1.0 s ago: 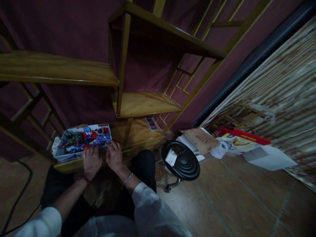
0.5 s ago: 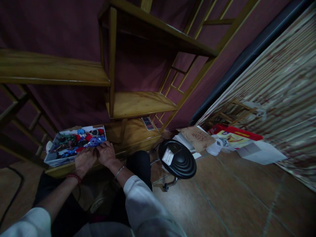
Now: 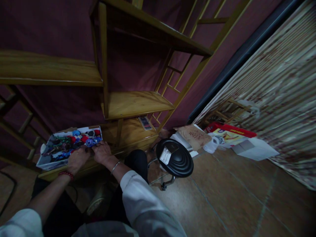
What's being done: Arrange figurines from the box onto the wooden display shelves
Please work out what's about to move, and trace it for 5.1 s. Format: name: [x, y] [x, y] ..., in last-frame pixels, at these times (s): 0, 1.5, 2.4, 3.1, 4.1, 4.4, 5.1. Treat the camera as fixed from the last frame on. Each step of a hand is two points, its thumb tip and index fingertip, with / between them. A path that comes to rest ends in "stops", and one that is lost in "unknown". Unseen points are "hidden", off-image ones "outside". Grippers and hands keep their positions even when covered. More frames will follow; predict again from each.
clear glass deer figurine: [92, 142] [92, 142] [89, 140] [88, 140] [88, 138] stops
left hand: [88, 149]/[88, 151] [84, 145]/[85, 146] [85, 145]/[87, 148] [83, 143]/[86, 142] [87, 143]/[87, 140] [88, 139]/[89, 137] [90, 137]/[90, 136]
right hand: [94, 153]/[93, 152] [88, 148]/[86, 146] [90, 145]/[90, 143] [88, 146]/[91, 136] [89, 142]/[89, 134] [89, 141]/[87, 136] [92, 141]/[92, 131]

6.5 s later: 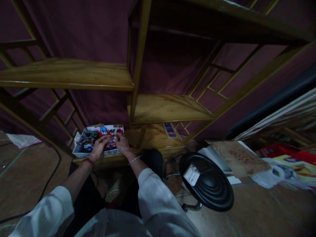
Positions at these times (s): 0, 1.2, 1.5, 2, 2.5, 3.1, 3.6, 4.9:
clear glass deer figurine: [112, 139] [114, 138] [112, 138] [113, 137] [113, 137] [119, 137] [117, 139] [118, 154]
left hand: [111, 139]/[111, 137] [115, 140]/[113, 137] [114, 140]/[113, 138] [115, 141]/[113, 138] [116, 140]/[113, 137] [118, 137]/[118, 138] [116, 138]/[116, 139] [117, 153]/[116, 148]
right hand: [115, 137]/[115, 134] [118, 137]/[117, 135] [116, 137]/[115, 135] [118, 137]/[116, 137] [118, 136]/[116, 131] [122, 138]/[121, 133] [121, 140]/[119, 135] [121, 156]/[120, 148]

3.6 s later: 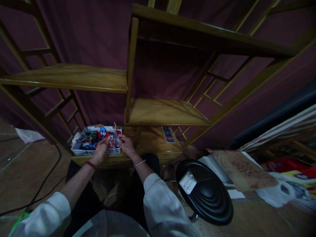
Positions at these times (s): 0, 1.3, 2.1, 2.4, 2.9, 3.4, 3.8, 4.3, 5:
clear glass deer figurine: [114, 139] [112, 152] [120, 159] [123, 161] [129, 162] [134, 158] [139, 156] [154, 152] [169, 149]
left hand: [113, 138]/[113, 138] [111, 150]/[112, 146] [120, 163]/[120, 154] [122, 165]/[123, 156] [127, 167]/[128, 157] [131, 163]/[132, 154] [135, 158]/[137, 150] [149, 153]/[152, 146] [163, 148]/[164, 141]
right hand: [118, 140]/[117, 135] [115, 154]/[115, 146] [126, 161]/[124, 155] [127, 165]/[126, 153] [133, 164]/[130, 158] [139, 162]/[137, 156] [143, 160]/[143, 152] [157, 157]/[157, 149] [172, 153]/[172, 149]

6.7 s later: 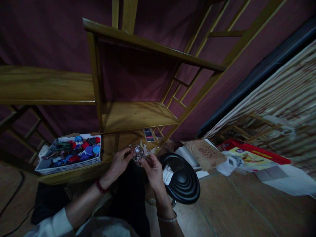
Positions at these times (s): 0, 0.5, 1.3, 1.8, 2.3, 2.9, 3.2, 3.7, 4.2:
clear glass deer figurine: [140, 153] [141, 151] [148, 149] [151, 147] [151, 147] [152, 148] [151, 147] [151, 147] [151, 144]
left hand: [136, 153]/[137, 151] [137, 150]/[140, 148] [143, 149]/[144, 145] [151, 154]/[151, 146] [152, 152]/[152, 147] [153, 150]/[154, 146] [152, 147]/[153, 144] [151, 144]/[153, 141] [148, 141]/[150, 137]
right hand: [140, 159]/[141, 154] [140, 159]/[140, 152] [147, 156]/[149, 148] [150, 156]/[151, 148] [151, 157]/[153, 147] [155, 157]/[155, 148] [157, 157]/[156, 149] [158, 157]/[158, 150] [164, 156]/[162, 149]

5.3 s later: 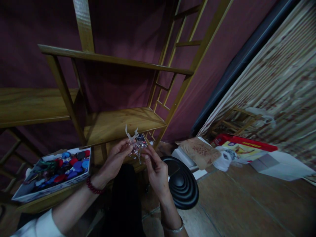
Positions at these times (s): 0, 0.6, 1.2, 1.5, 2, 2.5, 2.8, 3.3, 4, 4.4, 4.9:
clear glass deer figurine: [137, 146] [140, 141] [141, 140] [143, 137] [148, 133] [154, 132] [159, 129] [174, 122] [198, 91] [206, 72] [215, 40]
left hand: [134, 145]/[136, 141] [139, 144]/[140, 141] [143, 144]/[142, 141] [145, 142]/[143, 139] [151, 141]/[151, 135] [149, 138]/[157, 131] [152, 136]/[162, 127] [161, 130]/[172, 122] [178, 100]/[195, 93] [184, 81]/[197, 77] [192, 57]/[211, 47]
right hand: [146, 156]/[146, 146] [144, 153]/[147, 141] [144, 153]/[145, 143] [144, 152]/[146, 141] [145, 150]/[152, 136] [151, 146]/[158, 133] [156, 141]/[162, 129] [170, 136]/[175, 123] [194, 107]/[195, 96] [203, 86]/[201, 76] [214, 50]/[208, 49]

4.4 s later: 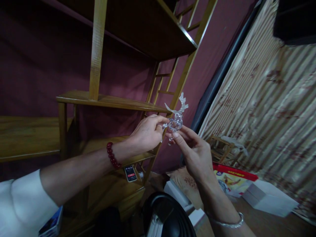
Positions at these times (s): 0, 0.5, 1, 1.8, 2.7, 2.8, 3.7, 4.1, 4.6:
clear glass deer figurine: [175, 122] [177, 107] [172, 90] [155, 88] [151, 91] stops
left hand: [162, 126]/[171, 124] [165, 112]/[176, 108] [165, 97]/[171, 94] [152, 89]/[155, 88] [152, 90]/[153, 88] [152, 91]/[154, 88] [155, 93]/[157, 92] stops
right hand: [173, 134]/[173, 124] [175, 115]/[174, 109] [169, 95]/[169, 94] [151, 90]/[154, 92] [146, 97]/[151, 96] [146, 97]/[151, 95] [148, 96]/[151, 94] [149, 94]/[151, 93] [150, 94]/[151, 94]

